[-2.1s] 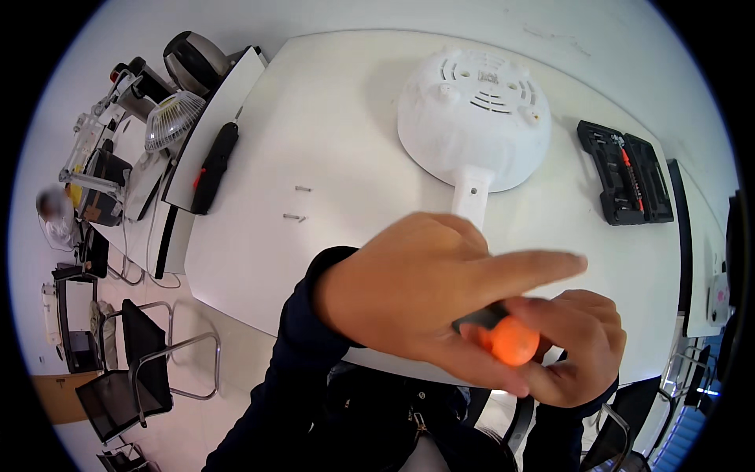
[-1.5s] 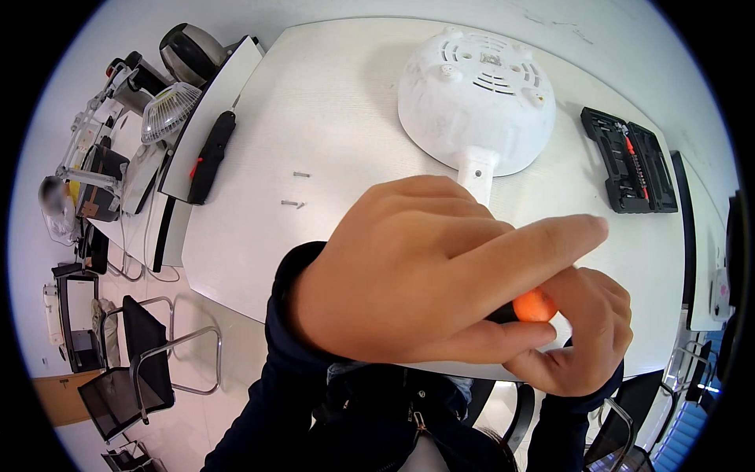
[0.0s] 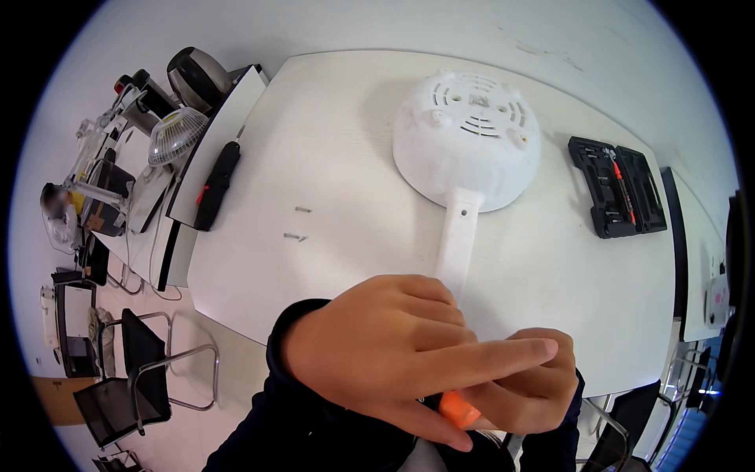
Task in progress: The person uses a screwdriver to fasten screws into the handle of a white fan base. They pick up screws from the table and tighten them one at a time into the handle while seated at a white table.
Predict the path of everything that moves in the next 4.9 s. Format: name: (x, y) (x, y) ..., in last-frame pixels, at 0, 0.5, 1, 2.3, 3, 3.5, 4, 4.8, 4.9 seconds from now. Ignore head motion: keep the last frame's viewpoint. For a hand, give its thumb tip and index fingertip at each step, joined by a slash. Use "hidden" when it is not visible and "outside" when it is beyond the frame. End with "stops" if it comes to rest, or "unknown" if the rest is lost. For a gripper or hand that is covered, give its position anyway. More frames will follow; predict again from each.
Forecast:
orange and black screwdriver: (455, 407) (441, 361) (454, 386) (472, 373) (456, 358) (452, 363) (436, 387) (454, 381) (466, 361)
left hand: (459, 438)/(531, 343) (441, 414)/(508, 301) (437, 441)/(528, 324) (473, 415)/(528, 316) (459, 399)/(516, 289) (461, 397)/(517, 287) (430, 431)/(518, 334) (430, 421)/(519, 289) (441, 413)/(518, 275)
right hand: (462, 384)/(456, 381) (443, 375)/(450, 333) (429, 392)/(461, 365) (453, 363)/(473, 350) (443, 381)/(443, 330) (441, 369)/(445, 325) (440, 380)/(435, 356) (445, 387)/(447, 349) (448, 379)/(455, 335)

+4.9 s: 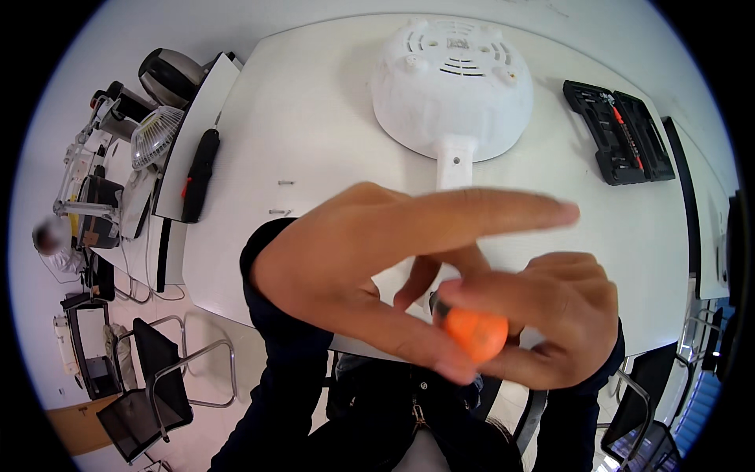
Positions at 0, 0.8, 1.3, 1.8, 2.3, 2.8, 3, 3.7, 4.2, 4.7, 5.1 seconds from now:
orange and black screwdriver: (470, 327) (473, 350) (481, 341) (459, 352) (492, 313) (508, 302) (531, 294) (506, 320) (511, 325) (491, 327) (497, 347)
left hand: (443, 395)/(524, 214) (472, 377)/(543, 231) (488, 376)/(519, 218) (432, 420)/(531, 243) (472, 359)/(540, 230) (446, 369)/(498, 166) (442, 376)/(489, 146) (455, 340)/(511, 190) (470, 335)/(514, 200) (478, 343)/(516, 216) (527, 381)/(559, 243)
right hand: (451, 351)/(453, 294) (458, 337)/(454, 299) (466, 324)/(460, 293) (462, 328)/(439, 313) (470, 307)/(476, 280) (474, 353)/(522, 268) (486, 373)/(549, 275) (474, 381)/(506, 297) (476, 369)/(507, 300) (466, 348)/(493, 304) (455, 340)/(479, 310)

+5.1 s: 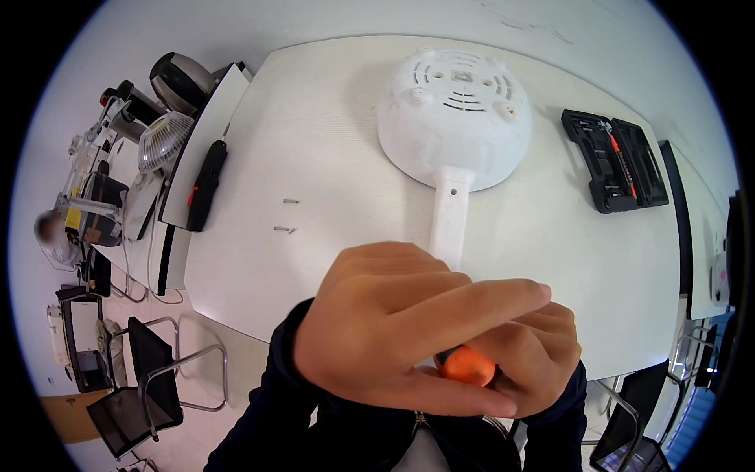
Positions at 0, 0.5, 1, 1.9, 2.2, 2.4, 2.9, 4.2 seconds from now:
orange and black screwdriver: (465, 365) (429, 331) (424, 339) (439, 344) (420, 327) (428, 315) (420, 349) (429, 378)
left hand: (491, 393)/(517, 281) (484, 360)/(494, 250) (444, 354)/(468, 246) (470, 358)/(495, 241) (460, 315)/(459, 257) (446, 317)/(446, 234) (447, 363)/(454, 212) (488, 411)/(425, 266)
right hand: (431, 358)/(451, 334) (440, 354)/(440, 297) (452, 349)/(451, 312) (454, 356)/(453, 314) (455, 329)/(457, 293) (465, 342)/(466, 308) (430, 365)/(435, 320) (435, 372)/(439, 336)

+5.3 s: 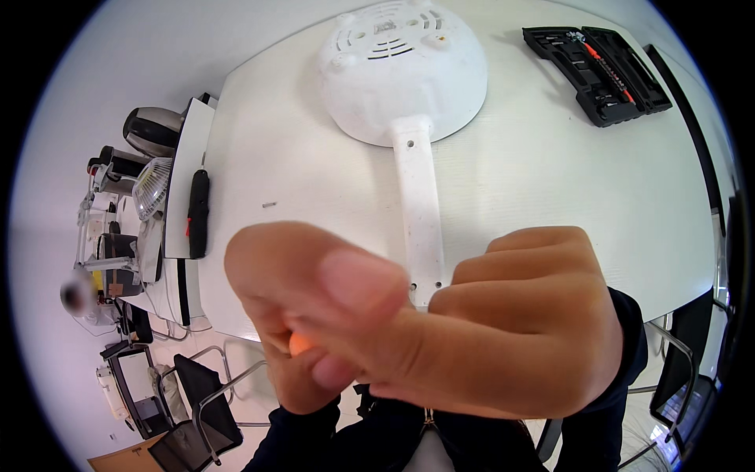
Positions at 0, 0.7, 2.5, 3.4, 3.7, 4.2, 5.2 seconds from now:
orange and black screwdriver: (304, 343) hidden (338, 379) (308, 362) (363, 315) (270, 309) (333, 341)
left hand: (312, 425)/(379, 245) (267, 437)/(351, 290) (140, 253)/(409, 137) (198, 281)/(363, 243) (233, 359)/(352, 222) (131, 264)/(245, 249) (187, 313)/(383, 283)
right hand: (394, 376)/(353, 329) (363, 383)/(343, 367) (379, 314)/(360, 305) (381, 349)/(344, 307) (383, 328)/(376, 298) (394, 383)/(354, 335) (407, 375)/(379, 314)

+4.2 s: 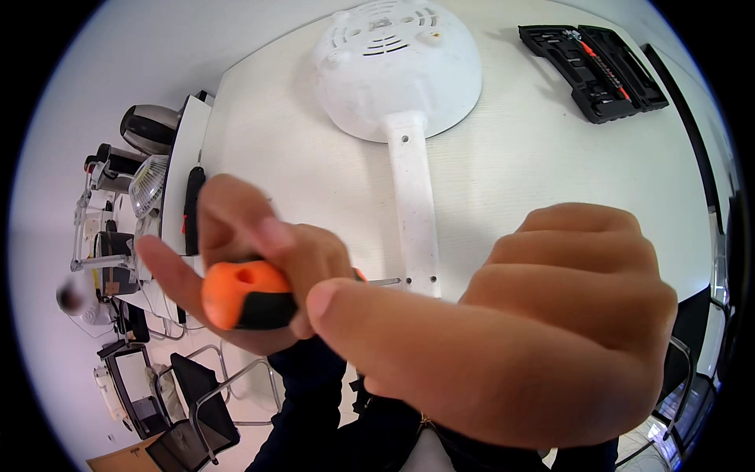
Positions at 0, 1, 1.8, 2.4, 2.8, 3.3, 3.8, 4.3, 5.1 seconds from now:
orange and black screwdriver: (271, 293) (333, 324) (352, 331) (365, 329) (361, 312) (360, 344) (370, 342) (363, 349) (320, 372)
left hand: (134, 249)/(250, 229) (188, 297)/(381, 269) (178, 326)/(360, 165) (209, 327)/(392, 192) (221, 383)/(383, 193) (181, 323)/(390, 199) (231, 399)/(357, 179) (189, 331)/(357, 162) (178, 294)/(343, 130)
right hand: (393, 367)/(355, 312) (406, 360)/(379, 294) (366, 367)/(375, 302) (367, 352)/(361, 297) (384, 337)/(376, 290) (373, 361)/(362, 310) (360, 338)/(392, 302) (379, 347)/(381, 306) (378, 341)/(356, 314)

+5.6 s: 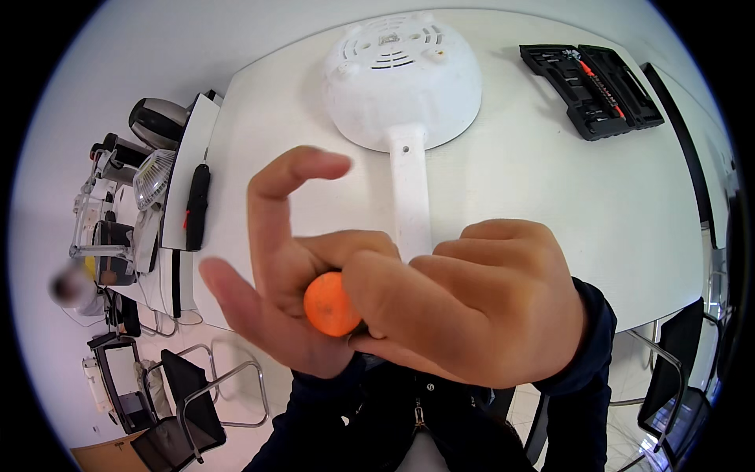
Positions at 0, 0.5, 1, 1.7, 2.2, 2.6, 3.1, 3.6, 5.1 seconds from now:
orange and black screwdriver: (335, 303) (347, 275) (324, 312) (319, 326) (313, 353) (327, 348) (304, 357) (339, 305) (308, 288)
left hand: (178, 271)/(324, 164) (178, 319)/(277, 139) (180, 227)/(366, 170) (151, 323)/(299, 188) (152, 343)/(372, 304) (179, 353)/(364, 232) (159, 350)/(323, 183) (227, 377)/(281, 170) (252, 287)/(332, 272)
right hand: (381, 312)/(362, 286) (400, 330)/(343, 285) (387, 312)/(338, 274) (388, 344)/(318, 327) (399, 350)/(321, 336) (384, 356)/(336, 337) (358, 353)/(315, 330) (346, 309)/(347, 283) (441, 440)/(435, 421)

